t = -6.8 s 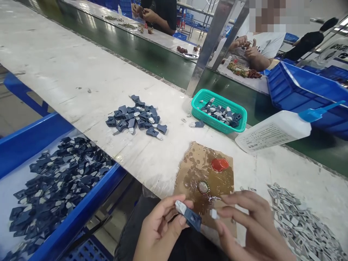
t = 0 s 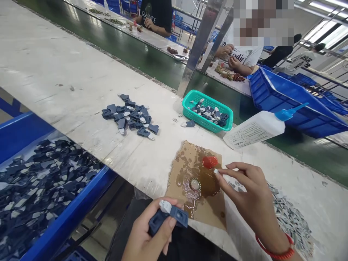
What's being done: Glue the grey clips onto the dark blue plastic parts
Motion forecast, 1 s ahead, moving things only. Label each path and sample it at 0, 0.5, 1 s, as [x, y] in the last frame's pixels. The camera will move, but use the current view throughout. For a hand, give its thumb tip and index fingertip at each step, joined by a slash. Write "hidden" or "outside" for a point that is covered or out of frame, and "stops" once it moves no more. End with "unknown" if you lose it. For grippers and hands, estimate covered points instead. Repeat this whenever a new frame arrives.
dark blue plastic parts with grey tips: [168, 217] [173, 218] [176, 218]
small grey clip: [216, 172] [212, 180] [198, 216]
left hand: [178, 212]/[175, 203] [182, 213]/[182, 206] [184, 215]/[186, 208]
right hand: [219, 177]/[217, 173] [217, 181]/[215, 177] [205, 218]/[203, 213]

